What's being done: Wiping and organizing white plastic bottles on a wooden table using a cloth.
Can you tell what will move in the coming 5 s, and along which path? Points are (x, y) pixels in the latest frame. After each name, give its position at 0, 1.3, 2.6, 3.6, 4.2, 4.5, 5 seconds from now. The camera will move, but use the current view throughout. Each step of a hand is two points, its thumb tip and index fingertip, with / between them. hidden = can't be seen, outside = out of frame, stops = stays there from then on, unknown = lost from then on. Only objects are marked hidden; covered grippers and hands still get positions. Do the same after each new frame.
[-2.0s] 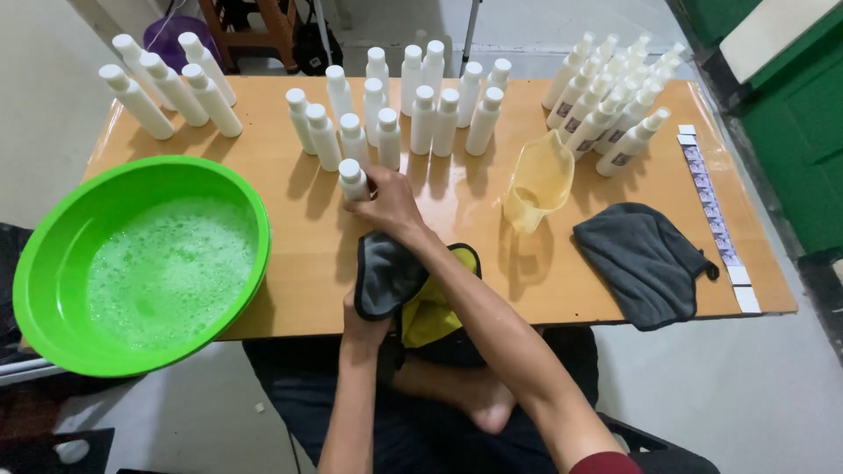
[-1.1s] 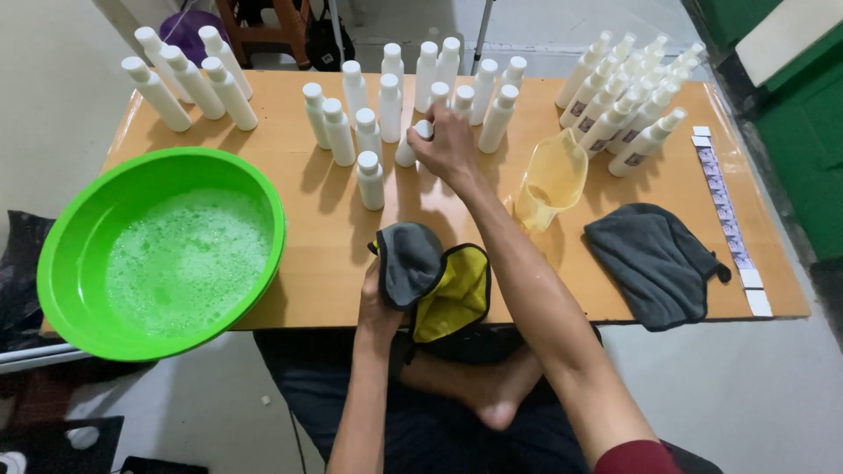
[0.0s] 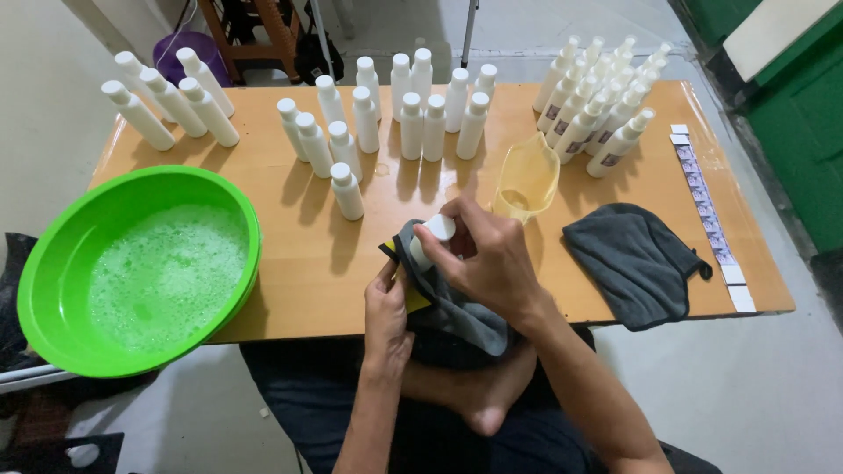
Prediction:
white plastic bottle: (428, 242) (361, 257) (420, 287) (435, 315) (459, 283) (462, 283) (450, 318)
gray and yellow cloth: (445, 298) (404, 293) (445, 304) (450, 316) (475, 301) (476, 311) (479, 317)
left hand: (403, 262)/(403, 248) (367, 261)/(350, 238) (425, 296)/(423, 262) (403, 280)/(427, 279) (454, 297)/(462, 268) (476, 329)/(459, 281) (488, 327)/(463, 287)
right hand: (418, 230)/(439, 223) (454, 335)/(468, 341) (463, 319)/(451, 281) (479, 332)/(473, 306) (490, 322)/(487, 309) (482, 329)/(495, 304) (480, 321)/(495, 298)

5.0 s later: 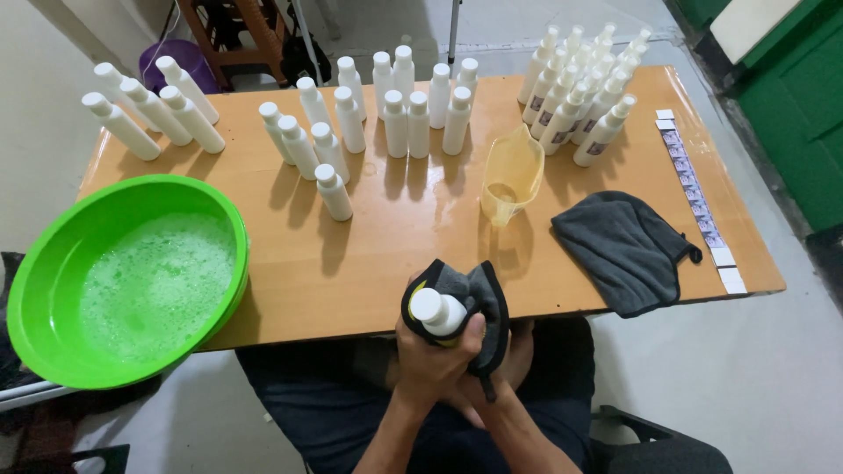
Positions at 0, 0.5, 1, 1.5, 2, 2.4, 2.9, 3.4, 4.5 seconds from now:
white plastic bottle: (440, 315) (421, 307) (385, 254) (396, 252) (433, 268) (450, 269) (420, 274) (431, 280) (446, 295)
gray and yellow cloth: (469, 312) (457, 318) (418, 298) (404, 297) (408, 290) (411, 262) (409, 292) (413, 302) (419, 311)
left hand: (477, 322)/(449, 283) (454, 322)/(447, 298) (379, 266)/(398, 273) (367, 260)/(393, 271) (408, 263)/(415, 271) (435, 252)/(383, 244) (435, 295)/(393, 262) (407, 298)/(415, 250) (432, 323)/(432, 275)
right hand: (472, 316)/(487, 292) (422, 343)/(435, 314) (419, 349)/(417, 320) (443, 317)/(452, 280) (410, 284)/(423, 252) (430, 280)/(448, 252) (402, 290)/(419, 257) (426, 280)/(441, 251) (432, 306)/(449, 275)

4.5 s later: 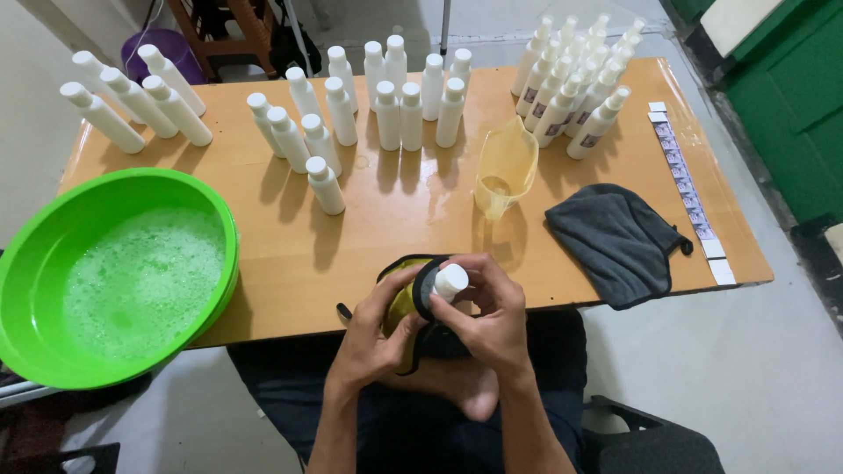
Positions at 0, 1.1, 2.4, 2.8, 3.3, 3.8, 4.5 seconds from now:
white plastic bottle: (439, 288) (403, 276) (433, 291) (390, 295) (432, 299) (441, 307) (429, 312)
gray and yellow cloth: (412, 305) (413, 323) (431, 332) (417, 322) (434, 323) (434, 321) (426, 326)
left hand: (425, 317)/(425, 269) (393, 291)/(391, 252) (409, 306)/(412, 297) (364, 299)/(378, 283) (421, 313)/(417, 291) (424, 307)/(406, 267) (406, 277)/(405, 264)
right hand: (425, 300)/(442, 269) (415, 312)/(428, 272) (439, 312)/(458, 274) (454, 294)/(459, 279) (459, 279)/(456, 252) (468, 300)/(449, 281) (458, 295)/(434, 288)

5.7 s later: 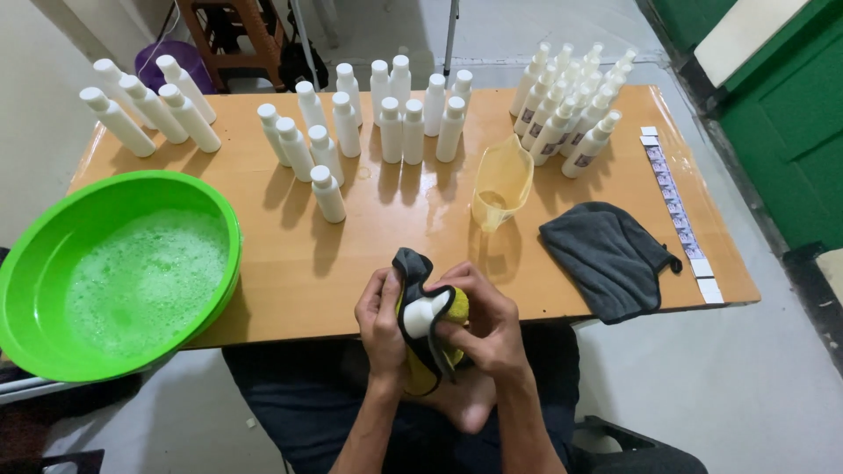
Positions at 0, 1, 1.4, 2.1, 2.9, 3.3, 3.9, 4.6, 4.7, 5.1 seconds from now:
white plastic bottle: (424, 315) (414, 306) (424, 299) (454, 281) (442, 297) (454, 278) (463, 281) (456, 288) (463, 284) (463, 284)
gray and yellow cloth: (425, 334) (421, 343) (422, 335) (438, 317) (439, 332) (433, 311) (433, 315) (431, 320) (432, 318) (438, 314)
left hand: (394, 272)/(411, 280) (375, 277)/(403, 293) (385, 276)/(411, 287) (421, 302)/(418, 277) (381, 286)/(432, 270) (382, 297)/(434, 281) (377, 296)/(428, 284) (381, 302)/(423, 284) (387, 305)/(426, 289) (398, 314)/(434, 294)
right hand: (430, 330)/(425, 294) (425, 333)/(418, 292) (416, 337)/(419, 284) (439, 312)/(456, 265) (436, 323)/(447, 273) (441, 307)/(464, 261) (454, 308)/(473, 265) (446, 318)/(465, 272) (451, 314)/(472, 268) (452, 313)/(476, 267)

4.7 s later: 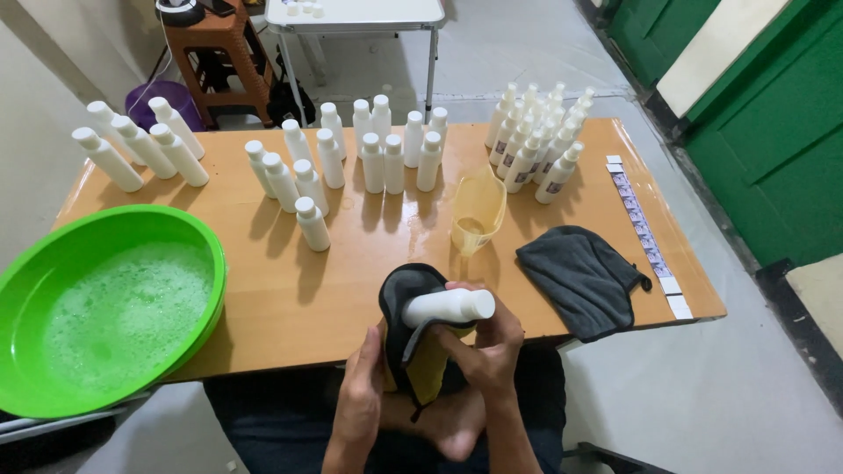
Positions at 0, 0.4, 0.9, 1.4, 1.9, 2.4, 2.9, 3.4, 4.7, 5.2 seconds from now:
white plastic bottle: (445, 308) (445, 308) (446, 309) (454, 313) (452, 323) (455, 307) (458, 307) (460, 314) (404, 321) (394, 321)
gray and yellow cloth: (416, 342) (422, 339) (417, 340) (422, 354) (424, 363) (424, 338) (427, 342) (443, 351) (433, 348) (427, 330)
left hand: (372, 331)/(411, 314) (382, 339)/(418, 319) (373, 342)/(399, 309) (408, 354)/(398, 314) (400, 348)/(400, 332) (404, 336)/(405, 310) (401, 340)/(401, 307) (442, 343)/(440, 293) (436, 337)/(428, 287) (428, 332)/(414, 273)
right hand: (435, 338)/(454, 292) (435, 338)/(457, 291) (430, 338)/(452, 294) (448, 343)/(453, 298) (461, 343)/(454, 302) (454, 329)/(465, 288) (461, 335)/(470, 292) (439, 346)/(460, 296) (418, 363)/(441, 316) (419, 351)/(442, 315)

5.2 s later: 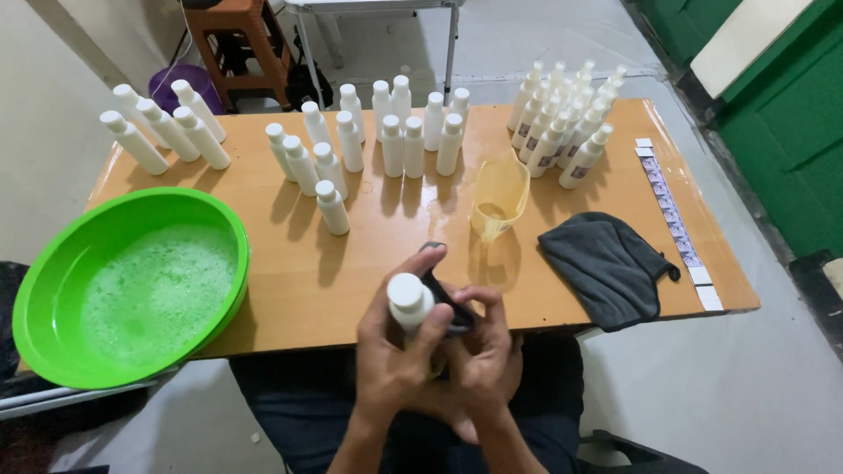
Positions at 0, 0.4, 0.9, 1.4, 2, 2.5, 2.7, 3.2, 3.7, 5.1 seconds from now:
white plastic bottle: (412, 305) (412, 320) (443, 322) (454, 320) (493, 348) (517, 344) (490, 335) (497, 312) (422, 330) (356, 335)
gray and yellow cloth: (445, 316) (437, 353) (432, 397) (428, 387) (453, 374) (469, 369) (450, 366) (448, 361) (438, 364) (416, 374)
left hand: (447, 317)/(434, 258) (443, 328)/(407, 228) (512, 346)/(516, 266) (512, 331)/(525, 270) (425, 310)/(438, 272) (457, 375)/(473, 346) (447, 363)/(453, 361) (407, 362)/(399, 323) (471, 311)/(439, 246) (406, 323)/(340, 233)
right hand: (436, 337)/(459, 301) (398, 376)/(417, 289) (429, 470)/(440, 411) outside/(434, 450) (454, 356)/(466, 348) (472, 348)/(488, 340) (446, 347)/(459, 332) (457, 320)/(475, 302) (412, 347)/(422, 332) (383, 383)/(381, 364)

